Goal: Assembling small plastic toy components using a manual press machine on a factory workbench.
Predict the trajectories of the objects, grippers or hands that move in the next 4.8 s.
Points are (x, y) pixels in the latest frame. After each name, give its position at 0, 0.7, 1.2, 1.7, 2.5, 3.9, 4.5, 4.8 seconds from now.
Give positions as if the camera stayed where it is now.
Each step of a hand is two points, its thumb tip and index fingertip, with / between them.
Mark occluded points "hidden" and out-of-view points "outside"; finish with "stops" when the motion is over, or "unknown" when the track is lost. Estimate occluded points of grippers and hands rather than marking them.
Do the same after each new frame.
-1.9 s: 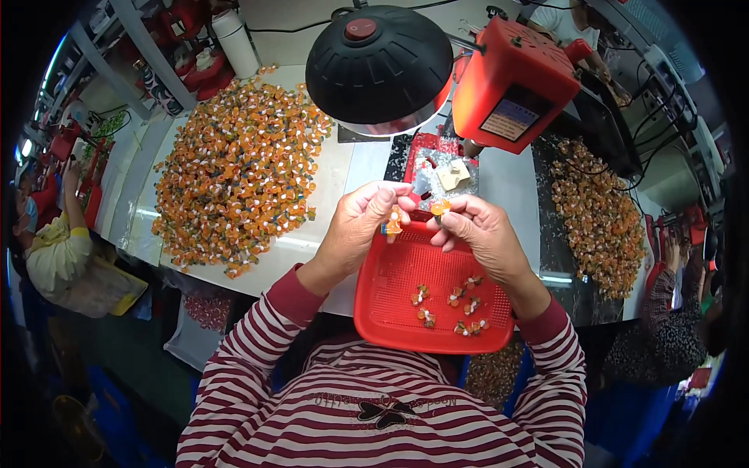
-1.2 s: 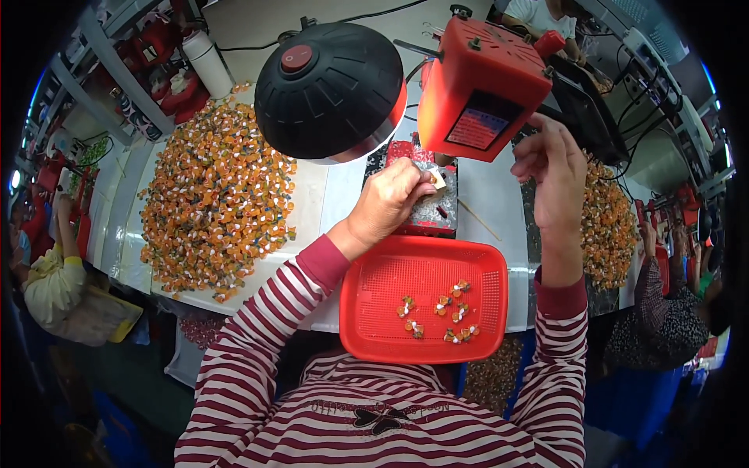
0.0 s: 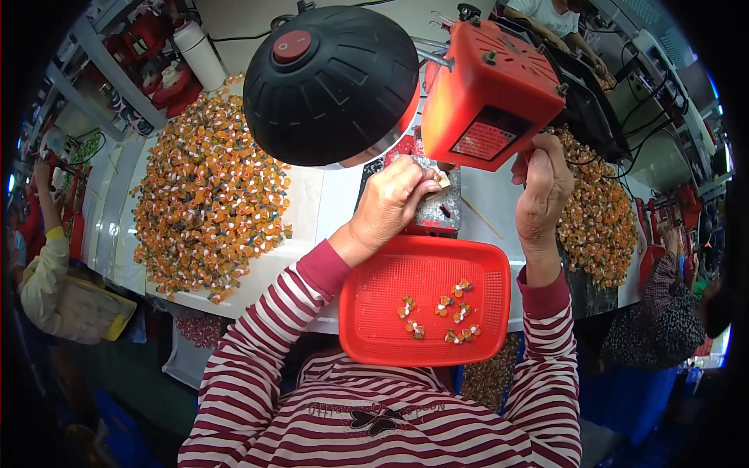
press lever with red handle: (524, 157) (501, 173) (579, 45) (572, 41) (572, 41) (530, 160) (520, 163) (564, 34)
small orange toy figure: (435, 177) (435, 176) (432, 176) (372, 338) stops
small orange toy figure: hidden hidden hidden (400, 215) (436, 178) (440, 176) (434, 179) (419, 216)
left hand: (433, 184)/(426, 177) (433, 182)/(421, 178) (438, 197)/(428, 187) (374, 186)/(409, 159) (436, 189)/(431, 179) (436, 184)/(428, 178) (431, 185)/(423, 181) (405, 216)/(390, 204)
right hand: (539, 151)/(519, 146) (499, 165)/(493, 159) (599, 25)/(561, 29) (406, 225)/(414, 209) (572, 121)/(553, 110) (542, 157)/(520, 149) (539, 156)/(515, 150) (592, 23)/(548, 18)

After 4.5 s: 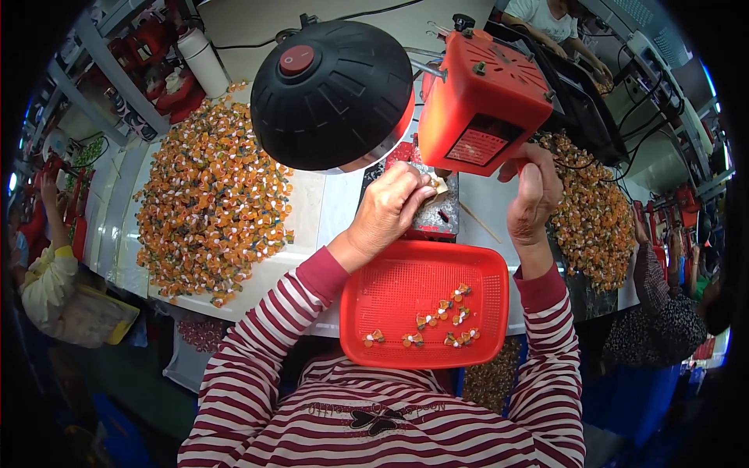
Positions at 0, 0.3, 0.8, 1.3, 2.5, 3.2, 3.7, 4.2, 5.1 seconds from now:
press lever with red handle: (513, 166) (553, 43) (563, 48) (563, 48) (563, 48) (563, 48) (540, 134) (518, 157) (536, 138)
small orange toy figure: (433, 183) (418, 217) hidden hidden hidden hidden hidden hidden hidden
small orange toy figure: hidden hidden hidden hidden (413, 211) (432, 183) stops
left hand: (430, 188)/(423, 184) (405, 217)/(391, 205) (295, 160)/(293, 156) (266, 193)/(249, 171) (399, 227)/(399, 203) (429, 191)/(419, 184) stops
right hand: (531, 160)/(509, 155) (580, 31)/(539, 28) (510, 165)/(483, 170) (452, 219)/(435, 231) (416, 217)/(417, 206) (569, 101)/(537, 95) (556, 100)/(525, 108) (536, 146)/(510, 146) (562, 114)/(527, 114)

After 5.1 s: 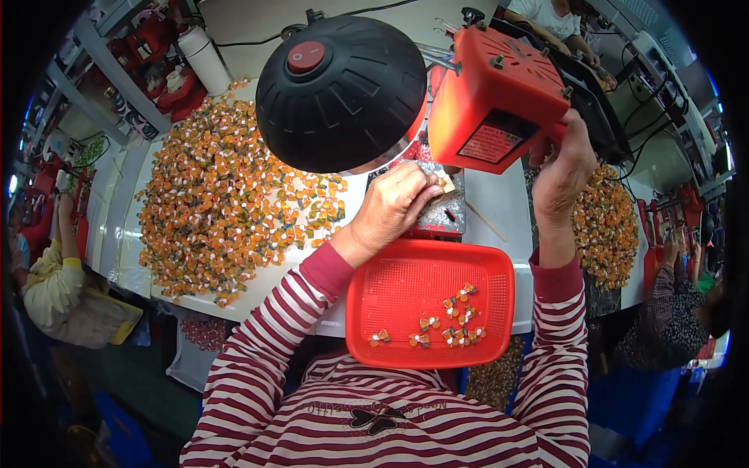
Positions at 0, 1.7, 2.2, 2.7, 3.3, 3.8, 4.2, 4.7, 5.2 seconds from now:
press lever with red handle: (545, 140) (570, 48) (544, 150) (526, 165) (503, 179) (566, 49) stops
small orange toy figure: (440, 181) (400, 341) stops
small orange toy figure: hidden (442, 182) (445, 177) (442, 181) (439, 183) (430, 223) hidden hidden hidden
small orange toy figure: hidden hidden hidden hidden hidden hidden hidden (423, 216) (440, 184)
left hand: (434, 190)/(426, 184) (439, 191)/(430, 184) (443, 187)/(436, 180) (440, 190)/(432, 182) (436, 189)/(428, 184) (423, 230)/(415, 220) (327, 188)/(321, 186) (416, 216)/(418, 212) (439, 192)/(428, 188)
right hand: (571, 116)/(535, 115) (576, 110)/(544, 107) (569, 121)/(538, 127) (543, 157)/(520, 152) (506, 174)/(497, 164) (594, 47)/(553, 45) (500, 179)/(476, 180) (425, 223)/(425, 212) (587, 92)/(554, 89)

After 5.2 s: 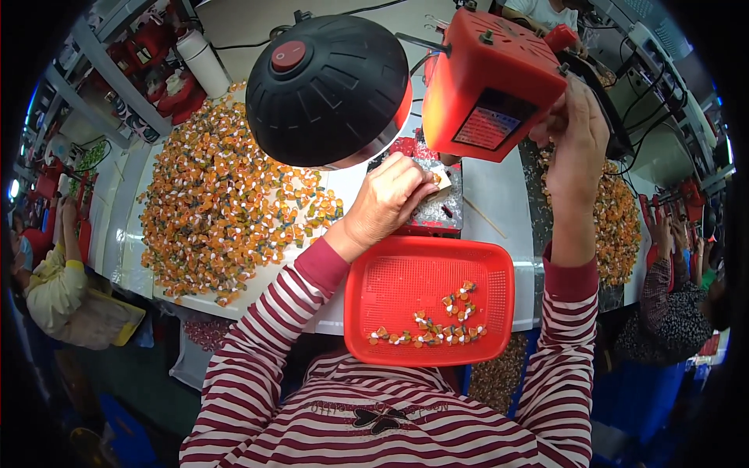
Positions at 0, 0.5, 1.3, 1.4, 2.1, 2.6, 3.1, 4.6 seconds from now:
press lever with red handle: (559, 37) (531, 147) (513, 163) (509, 168) (544, 35) (561, 36) (561, 36) (528, 141)
small orange toy figure: hidden hidden hidden hidden hidden hidden (420, 201) (436, 173)
left hand: (433, 186)/(422, 181) (430, 185)/(424, 178) (429, 184)/(425, 176) (428, 186)/(425, 176) (427, 194)/(416, 186) (305, 171)/(304, 167) (403, 205)/(405, 205) (430, 183)/(428, 172)
right hand: (578, 79)/(545, 78) (553, 117)/(519, 120) (526, 155)/(508, 147) (516, 162)/(502, 151) (577, 35)/(532, 41) (505, 165)/(473, 173) (417, 211)/(425, 196) (553, 117)/(525, 117)

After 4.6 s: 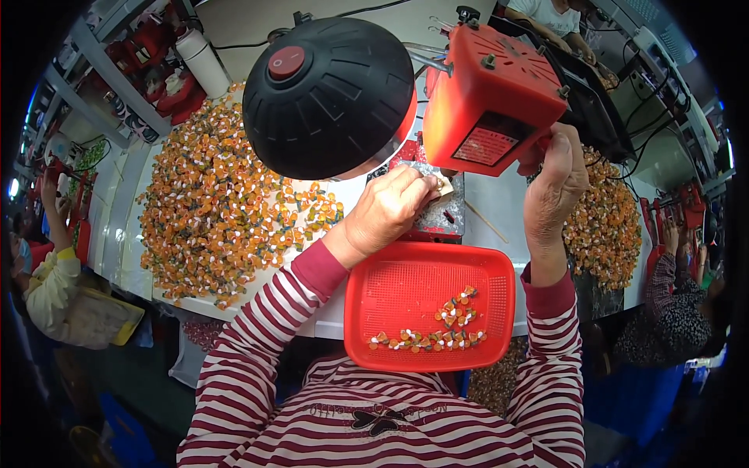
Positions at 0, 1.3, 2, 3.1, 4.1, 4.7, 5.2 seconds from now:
press lever with red handle: (534, 154) (511, 171) (574, 45) (574, 45) (520, 166) (504, 182) (562, 47)
small orange toy figure: hidden hidden hidden (442, 186) (437, 184) (439, 185) (421, 193)
left hand: (431, 194)/(430, 183) (428, 193)/(433, 178) (295, 175)/(295, 161) (439, 196)/(431, 185) (435, 194)/(428, 185) (438, 193)/(429, 186) (421, 212)/(414, 198)
right hand: (560, 132)/(531, 130) (519, 165)/(511, 157) (535, 172)/(507, 162) (605, 53)/(561, 54) (549, 151)/(516, 144) (507, 176)/(496, 166) (567, 55)/(541, 42)

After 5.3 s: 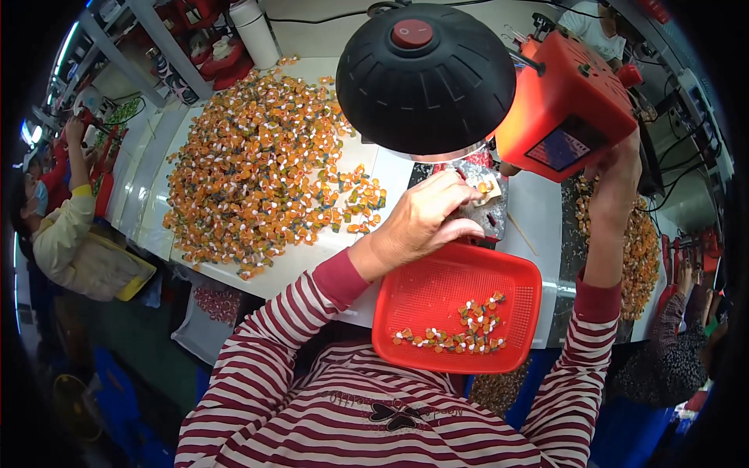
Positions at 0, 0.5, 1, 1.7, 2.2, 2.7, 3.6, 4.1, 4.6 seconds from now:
red plastic basket: (458, 308) (458, 308) (450, 299) (451, 293) stops
press lever with red handle: (627, 76) (627, 76) (627, 76) (627, 76) (627, 76) (625, 77) (575, 172) (568, 177) (584, 165)
small orange toy figure: (483, 187) (462, 181) hidden hidden hidden hidden hidden hidden hidden
small orange toy figure: hidden hidden hidden (462, 217) (476, 185) (499, 178) stops
left hand: (468, 206)/(464, 188) (466, 206)/(460, 187) (357, 170)/(350, 167) (452, 206)/(458, 196) (476, 197)/(473, 186) (493, 188)/(494, 175) stops
right hand: (635, 122)/(599, 109) (511, 213)/(511, 206) (504, 254)/(511, 252) (467, 227)/(455, 217) (506, 212)/(512, 205) (652, 72)/(623, 65) (594, 164)/(577, 156) (582, 171)/(568, 163) (608, 149)/(587, 142)

